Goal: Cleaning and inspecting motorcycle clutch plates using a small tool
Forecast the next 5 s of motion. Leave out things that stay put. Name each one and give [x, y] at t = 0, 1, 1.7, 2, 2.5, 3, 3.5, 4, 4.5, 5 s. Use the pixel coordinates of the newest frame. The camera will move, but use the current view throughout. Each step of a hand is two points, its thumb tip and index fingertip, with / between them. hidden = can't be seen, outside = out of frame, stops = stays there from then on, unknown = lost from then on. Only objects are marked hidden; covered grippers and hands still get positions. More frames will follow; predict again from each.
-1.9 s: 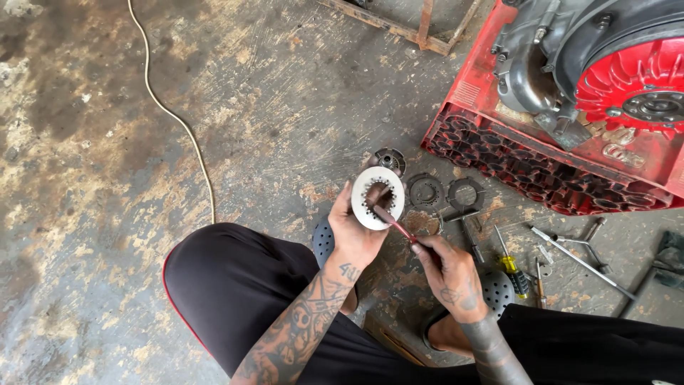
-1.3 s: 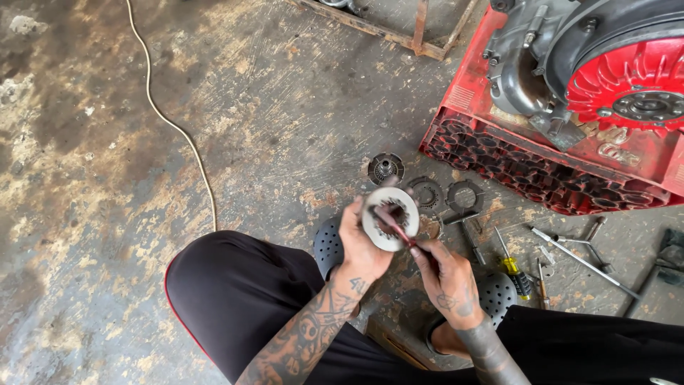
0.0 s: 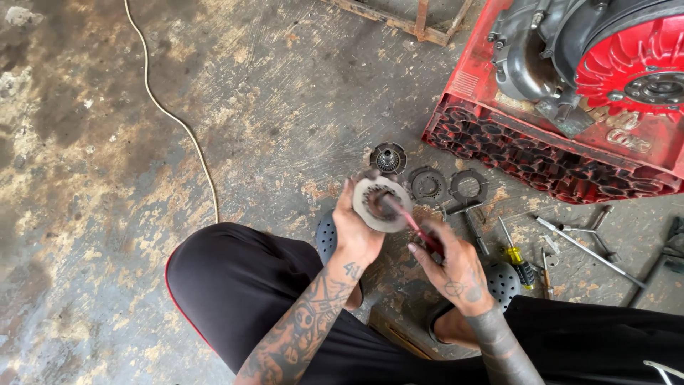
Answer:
silver steel clutch plate with inner teeth: [382, 203] [408, 205] [392, 197] [377, 189] [365, 182] [365, 178] [367, 182] [371, 184] [372, 187] [381, 197]
small red-handled brush: [413, 225] [471, 191] [401, 225] [421, 204] [405, 217] [407, 215] [408, 217] [411, 216] [415, 214] [404, 221]
left hand: [347, 179]/[377, 173] [383, 192]/[429, 192] [364, 182]/[401, 160] [346, 176]/[385, 150] [329, 171]/[369, 146] [329, 167]/[366, 143] [331, 169]/[365, 146] [339, 171]/[370, 148] [339, 174]/[372, 151] [347, 179]/[379, 155]
right hand: [410, 248]/[419, 224] [471, 216]/[468, 206] [409, 247]/[407, 236] [433, 232]/[432, 217] [418, 240]/[415, 227] [420, 238]/[419, 224] [423, 242]/[421, 228] [427, 239]/[425, 225] [428, 238]/[427, 225] [420, 244]/[419, 225]

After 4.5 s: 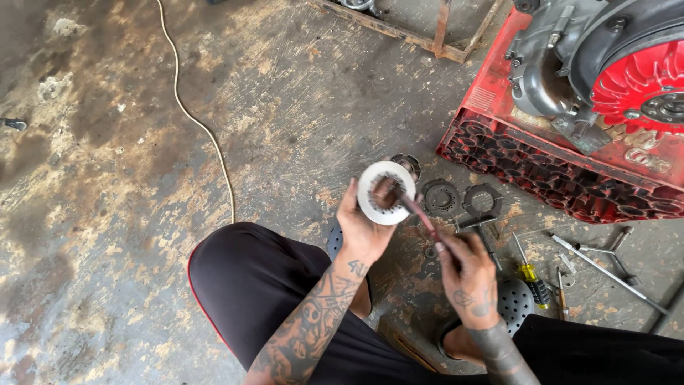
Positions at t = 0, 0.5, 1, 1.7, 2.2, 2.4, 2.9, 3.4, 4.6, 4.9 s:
silver steel clutch plate with inner teeth: [386, 192] [394, 202] [416, 220] [400, 208] [407, 216] [381, 198] [381, 201] [387, 205] [375, 200] [376, 200]
small red-handled brush: [426, 222] [416, 228] [433, 224] [404, 236] [412, 232] [413, 226] [413, 230] [413, 235] [398, 241] [396, 243]
left hand: [354, 179]/[387, 159] [362, 183]/[394, 162] [391, 197]/[426, 182] [371, 186]/[409, 171] [382, 192]/[420, 181] [349, 183]/[378, 162] [350, 186]/[382, 165] [357, 189]/[388, 173] [346, 187]/[373, 170] [346, 188]/[375, 168]
right hand: [439, 247]/[438, 234] [430, 252]/[430, 233] [438, 248]/[438, 232] [417, 261]/[417, 242] [425, 256]/[426, 240] [429, 253]/[428, 241] [427, 256]/[426, 241] [426, 259]/[425, 243] [412, 261]/[409, 247] [410, 265]/[407, 250]

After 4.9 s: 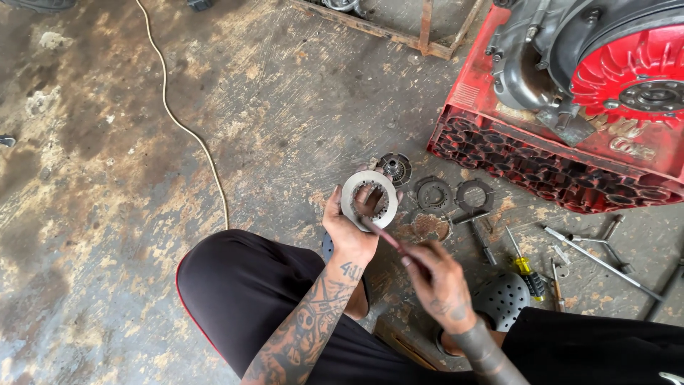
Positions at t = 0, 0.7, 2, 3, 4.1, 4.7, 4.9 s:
silver steel clutch plate with inner teeth: [369, 200] [370, 204] [398, 221] [438, 234] [461, 244] [428, 192] [422, 178]
small red-handled brush: [391, 242] [416, 222] [407, 231] [486, 207] [493, 220] [454, 173] [446, 159]
left hand: [338, 189]/[366, 168] [341, 189]/[364, 170] [371, 193]/[403, 187] [420, 231]/[429, 203] [387, 187]/[392, 177] [402, 186]/[403, 184] [402, 182]/[399, 178]
right hand: [405, 263]/[401, 248] [427, 245]/[426, 237] [418, 248]/[413, 240] [473, 220]/[472, 235] [487, 237]/[482, 244] [447, 185]/[448, 196] [441, 171]/[442, 181]

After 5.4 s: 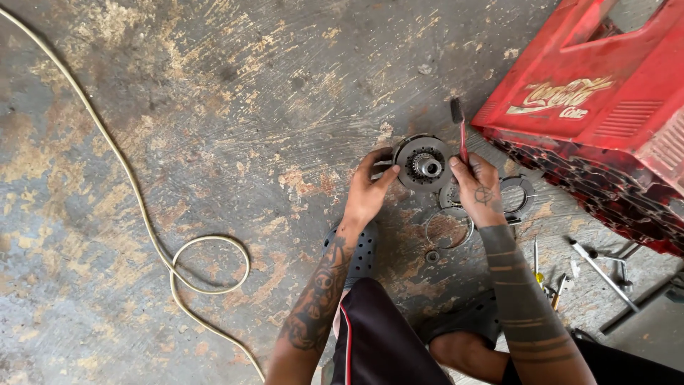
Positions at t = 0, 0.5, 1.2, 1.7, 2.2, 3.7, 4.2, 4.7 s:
silver steel clutch plate with inner teeth: [424, 164] [422, 162] [422, 162] [422, 161] [422, 165] [403, 175] stops
small red-handled brush: [464, 137] [462, 136] [467, 131] [466, 127] [466, 130] [483, 210] [476, 182] [493, 196]
left hand: [397, 168]/[391, 149] [397, 171]/[393, 149] [402, 171]/[393, 145] [407, 178]/[394, 146] [399, 166]/[398, 142] [404, 217]/[391, 203] [430, 242]/[429, 220] [431, 235]/[431, 210]
right hand: [452, 156]/[452, 171] [452, 158]/[453, 166] [450, 151]/[459, 153] [445, 148]/[456, 152] [447, 153]/[456, 153] [468, 222]/[480, 218] [466, 201]/[480, 187] [505, 210]/[502, 196]

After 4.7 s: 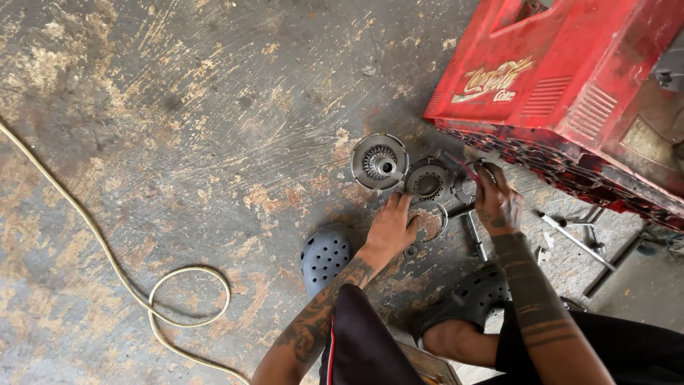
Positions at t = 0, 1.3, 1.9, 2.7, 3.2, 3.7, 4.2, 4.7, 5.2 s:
small red-handled brush: [467, 170] [433, 151] [474, 205] [580, 244] [433, 212] [462, 224] [416, 189] [511, 114] [369, 173]
segmented clutch friction plate with outer tabs: [429, 180] [426, 178] [447, 194] [412, 377] hidden hidden hidden [409, 368] outside
left hand: [414, 217]/[410, 192] [417, 208]/[411, 184] [431, 202]/[434, 185] [260, 243]/[444, 129] unknown
right hand: [480, 181]/[475, 168] [434, 169]/[442, 158] [447, 226]/[462, 219] [565, 289]/[574, 264] [456, 255]/[453, 228] [477, 260]/[476, 237] [461, 218]/[452, 199] [524, 170]/[544, 138] [404, 217]/[401, 205]

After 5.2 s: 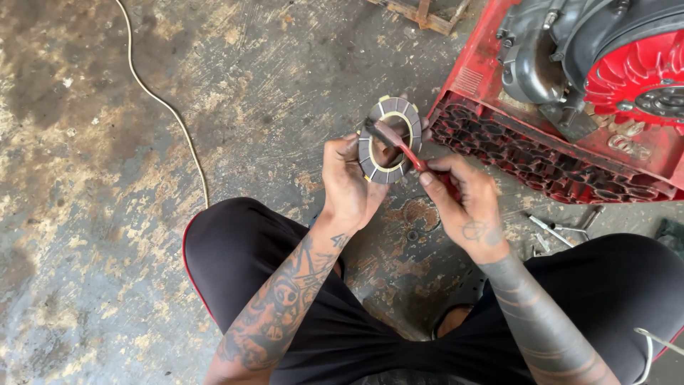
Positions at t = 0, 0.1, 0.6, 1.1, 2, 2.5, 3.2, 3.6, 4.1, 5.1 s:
small red-handled brush: [408, 154] [420, 145] [413, 153] [403, 171] [456, 136] [459, 134] [425, 158] [413, 172] [418, 163] [418, 174]
segmented clutch friction plate with outer tabs: [389, 140] [389, 140] [381, 124] [378, 120] [394, 133] [410, 146] [405, 143] [403, 149] [402, 151] [363, 132]
left hand: [350, 138]/[384, 137] [352, 134]/[401, 115] [342, 121]/[398, 85] [333, 122]/[372, 80] [352, 113]/[401, 98] [370, 130]/[424, 111] [401, 178]/[373, 135] [372, 147]/[392, 155] [367, 144]/[383, 162] [317, 125]/[345, 84]
right hand: [426, 178]/[425, 175] [436, 169]/[436, 170] [429, 178]/[426, 178] [422, 186]/[420, 185] [473, 154]/[474, 147] [470, 153]/[469, 147] [453, 171]/[449, 164] [433, 189]/[434, 174] [437, 183]/[438, 168] [441, 189]/[439, 184]

